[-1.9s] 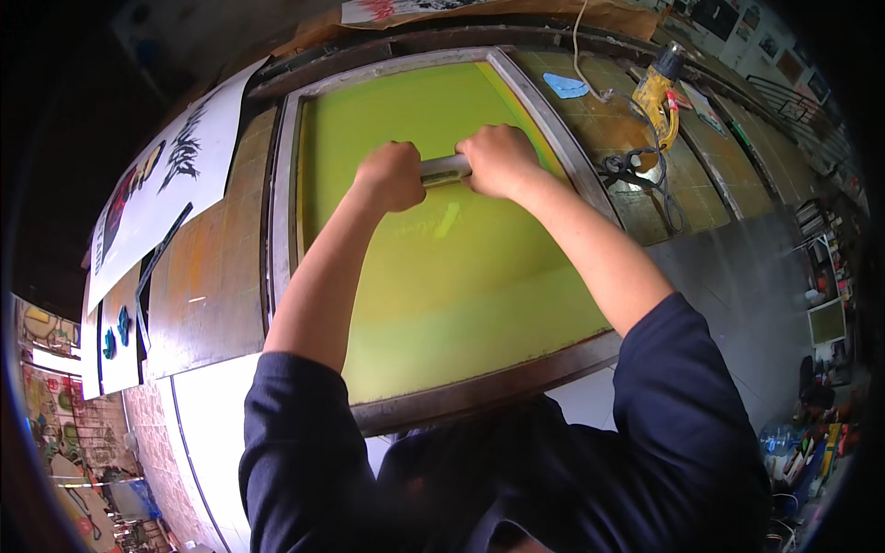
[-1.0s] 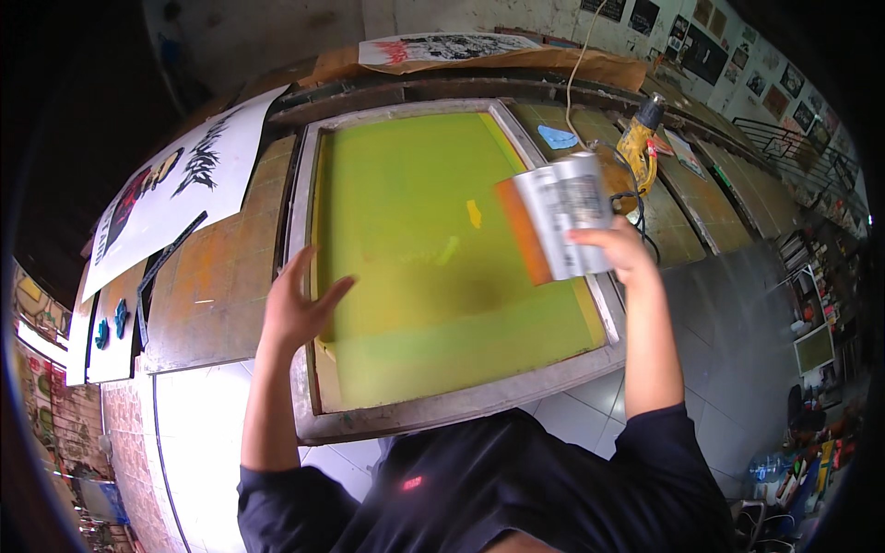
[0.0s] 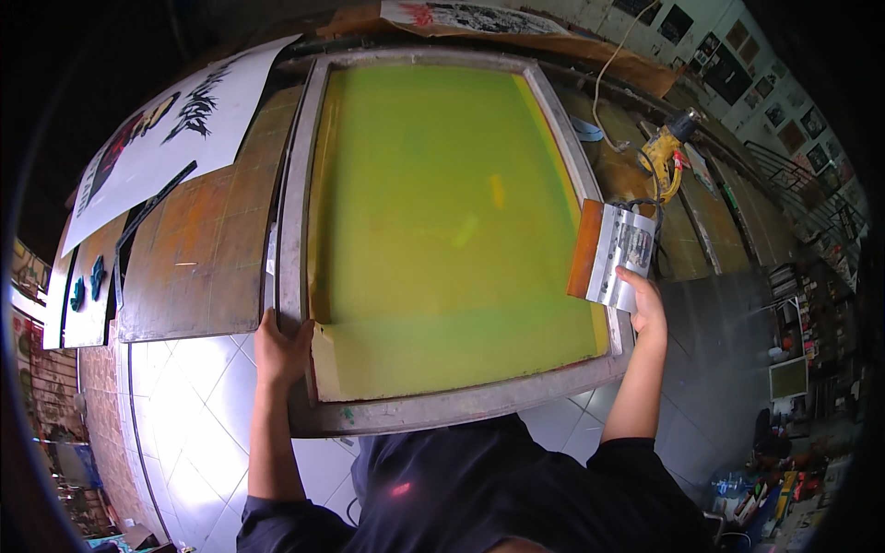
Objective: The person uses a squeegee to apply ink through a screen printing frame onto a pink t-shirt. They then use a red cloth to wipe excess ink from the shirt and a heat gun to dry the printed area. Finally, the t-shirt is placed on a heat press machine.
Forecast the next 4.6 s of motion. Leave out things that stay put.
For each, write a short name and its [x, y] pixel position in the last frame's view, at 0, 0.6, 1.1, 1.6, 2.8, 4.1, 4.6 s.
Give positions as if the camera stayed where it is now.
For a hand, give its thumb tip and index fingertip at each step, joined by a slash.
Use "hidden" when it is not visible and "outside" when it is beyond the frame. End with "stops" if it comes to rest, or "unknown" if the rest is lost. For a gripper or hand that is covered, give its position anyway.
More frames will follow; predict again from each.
green mesh screen printing frame: [445, 224] [448, 184] [692, 422] outside [782, 456] [800, 367] [798, 354]
metal squeegee with orange blade: [611, 256] [623, 270] [598, 513] outside [719, 537] [796, 406] [802, 376]
left hand: [308, 323]/[282, 318] [304, 320]/[271, 308] [464, 456]/[457, 419] [622, 532]/[643, 511] [775, 427]/[776, 420] [790, 348]/[791, 340] [783, 337]/[783, 332]
right hand: [618, 269]/[614, 265] [622, 290]/[624, 272] [632, 534]/[640, 505] outside [718, 537]/[723, 527] [794, 406]/[794, 399] [801, 377]/[801, 376]

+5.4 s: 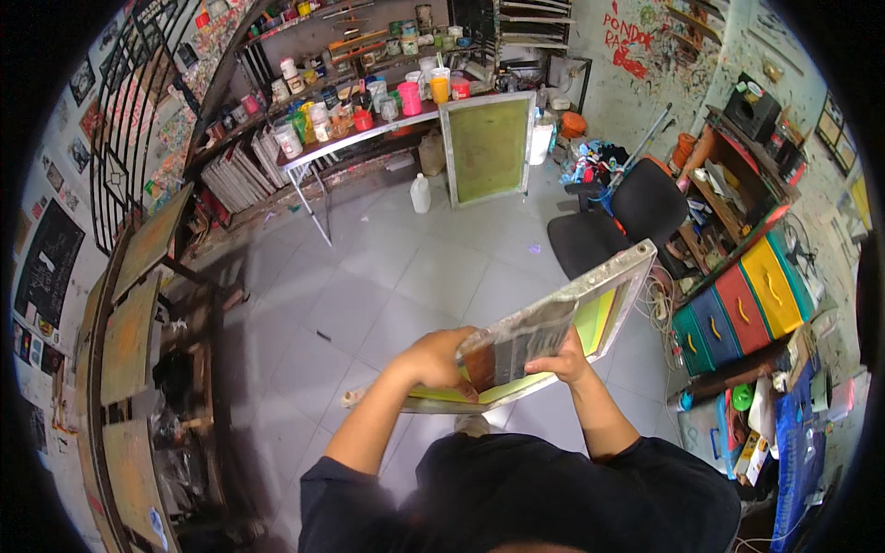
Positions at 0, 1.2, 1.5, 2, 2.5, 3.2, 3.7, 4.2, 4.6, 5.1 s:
green mesh screen printing frame: [532, 353] [456, 148] [454, 148] [456, 143] [447, 150] [477, 92] [477, 92] hidden hidden hidden
metal squeegee with orange blade: [514, 351] [524, 124] [519, 120] [513, 114] [516, 113] [558, 103] [595, 106] [695, 40] [707, 37] [739, 54]
left hand: [471, 398]/[481, 343] [436, 139]/[441, 133] [437, 151]/[443, 142] [436, 145]/[442, 141] [431, 138]/[429, 129] [548, 115]/[554, 116] [583, 114]/[587, 117] [584, 98]/[584, 100] [568, 108]/[568, 109] [565, 96]/[564, 99]
right hand: [526, 371]/[524, 334] [533, 147]/[534, 145] [525, 140]/[531, 141] [522, 130]/[527, 132] [523, 131]/[528, 135] [554, 132]/[559, 136] [601, 133]/[606, 135] [696, 51]/[701, 52] [708, 42]/[714, 45] [738, 71]/[743, 70]

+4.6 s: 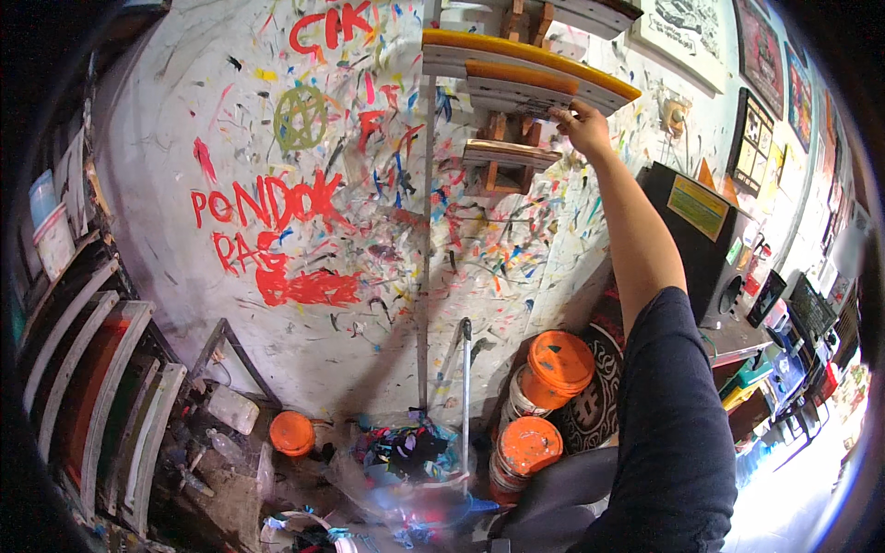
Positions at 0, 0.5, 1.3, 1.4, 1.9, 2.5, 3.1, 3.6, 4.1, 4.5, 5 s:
metal squeegee with orange blade: [520, 91] [576, 96] hidden hidden hidden hidden hidden hidden hidden hidden hidden
left hand: [354, 546]/[347, 538] outside outside outside outside unknown
right hand: [551, 112]/[557, 110] [594, 143]/[592, 132] outside outside outside unknown

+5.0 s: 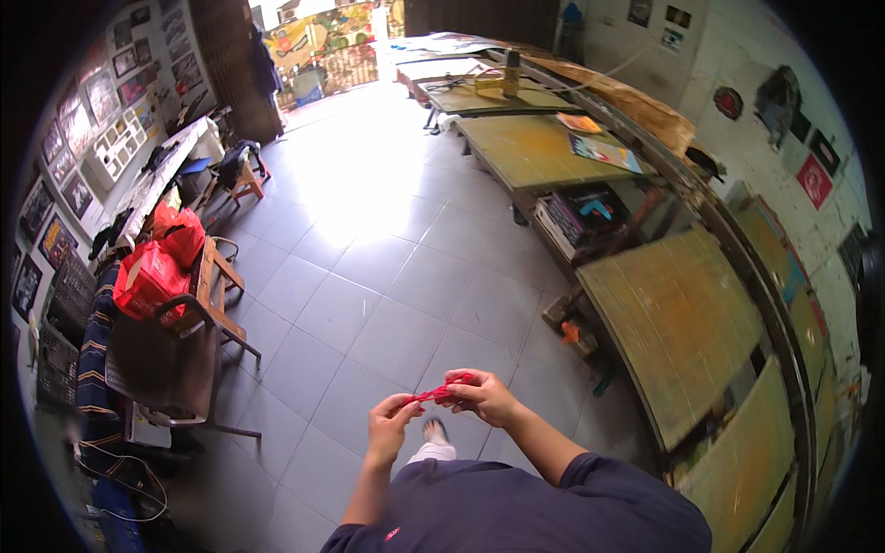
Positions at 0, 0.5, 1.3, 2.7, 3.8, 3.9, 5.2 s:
red stringy cloth: [440, 394] [399, 226] [353, 141] [385, 62] [427, 73] stops
left hand: [417, 405]/[418, 398] [393, 232]/[397, 233] [349, 142]/[348, 141] [381, 61]/[387, 60] [418, 76]/[422, 71] stops
right hand: [453, 386]/[444, 380] [401, 223]/[401, 212] [357, 131]/[350, 141] [392, 63]/[391, 68] [427, 75]/[430, 72] [426, 75]/[430, 72] [434, 74]/[433, 73]

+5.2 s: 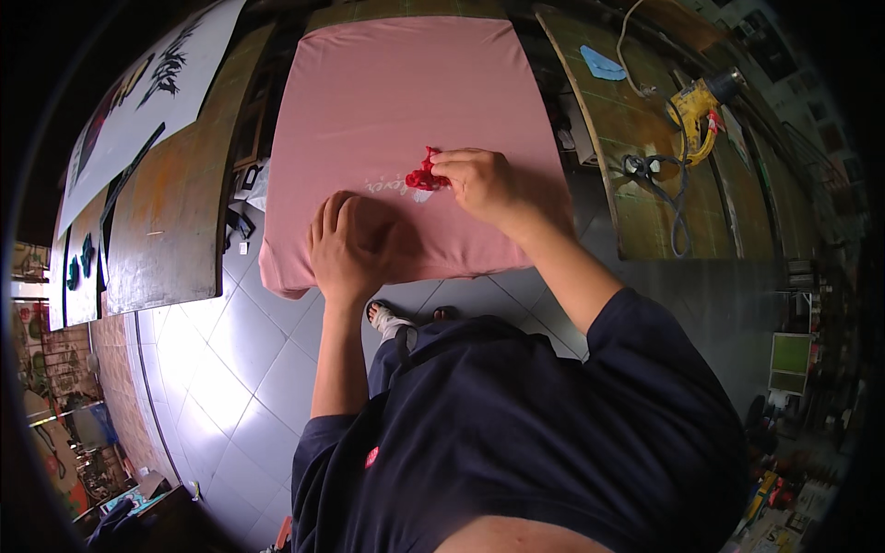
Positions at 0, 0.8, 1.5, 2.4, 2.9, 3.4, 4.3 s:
red stringy cloth: [427, 174] [454, 162] [422, 160] [365, 168] [407, 187] [433, 187] [430, 173]
left hand: [392, 229]/[357, 198] [389, 230]/[355, 199] [391, 228]/[356, 200] [395, 222]/[346, 189] [393, 229]/[345, 196] [391, 229]/[346, 197] [396, 166]/[384, 154]
right hand: [451, 169]/[435, 166] [475, 155]/[449, 143] [430, 161]/[424, 147] [372, 188]/[362, 188] [419, 191]/[415, 175] [449, 190]/[450, 169] [489, 167]/[492, 157]

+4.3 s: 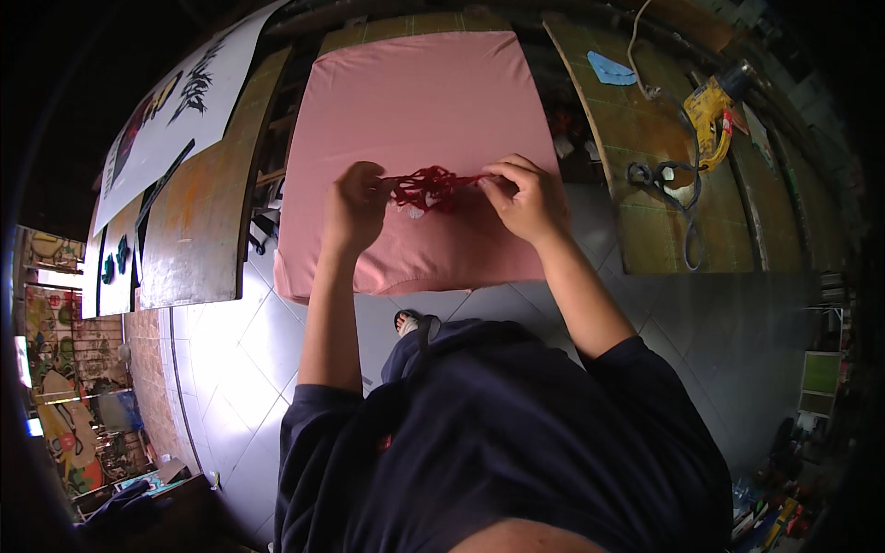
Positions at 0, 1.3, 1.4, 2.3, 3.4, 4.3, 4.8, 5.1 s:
red stringy cloth: [429, 188] [426, 192] [429, 195] [414, 195] [390, 209] [542, 231] [551, 228] [550, 226]
left hand: [396, 183]/[387, 171] [402, 199]/[393, 183] [392, 194]/[375, 175] [404, 186]/[405, 173] [383, 193]/[384, 176] [413, 244]/[423, 209] [405, 232]/[398, 209] [410, 264]/[417, 264]
right hand: [485, 181]/[490, 170] [487, 174]/[495, 169] [487, 173]/[495, 170] [490, 170]/[496, 166] [501, 161]/[501, 158] [565, 188]/[528, 184] stops

